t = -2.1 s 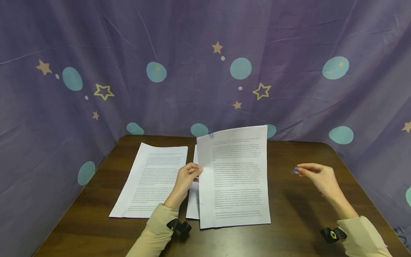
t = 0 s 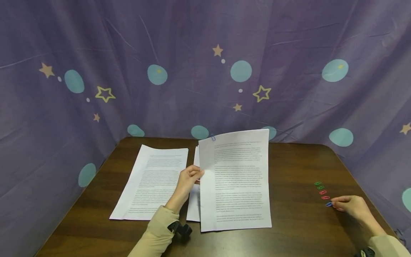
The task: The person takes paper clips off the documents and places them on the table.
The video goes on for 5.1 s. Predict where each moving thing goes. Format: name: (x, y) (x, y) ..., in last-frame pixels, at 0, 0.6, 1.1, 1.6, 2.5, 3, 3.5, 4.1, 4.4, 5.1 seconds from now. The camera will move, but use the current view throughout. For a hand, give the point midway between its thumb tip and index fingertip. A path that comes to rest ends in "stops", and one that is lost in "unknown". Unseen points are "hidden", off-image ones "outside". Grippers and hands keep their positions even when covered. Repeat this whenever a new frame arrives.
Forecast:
blue paper clip: (213, 138) (213, 139) (213, 139) (215, 139) (217, 140) (218, 140) (225, 138) (248, 148) (260, 154) (288, 174)
right hand: (327, 204) (315, 190) (281, 163) (240, 145) (212, 138) (212, 138) (221, 135) (246, 144) (259, 150) (287, 171)

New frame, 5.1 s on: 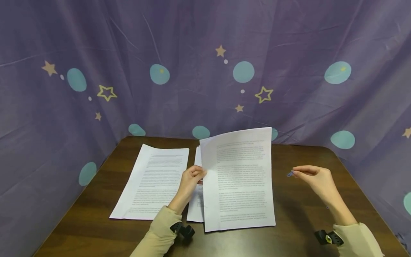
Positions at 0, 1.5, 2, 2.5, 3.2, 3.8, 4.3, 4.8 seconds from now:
blue paper clip: (290, 174) (326, 207) (329, 210) (333, 213) (331, 213) (331, 213) hidden hidden
right hand: (289, 171) (326, 204) unknown

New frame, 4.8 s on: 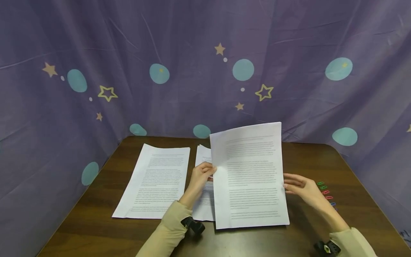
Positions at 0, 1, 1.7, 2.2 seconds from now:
stack of printed white pages: (249, 176) (275, 177) (283, 180) hidden
left hand: (211, 168) (237, 167) (247, 170) unknown
right hand: (280, 180) (303, 183) (308, 186) unknown

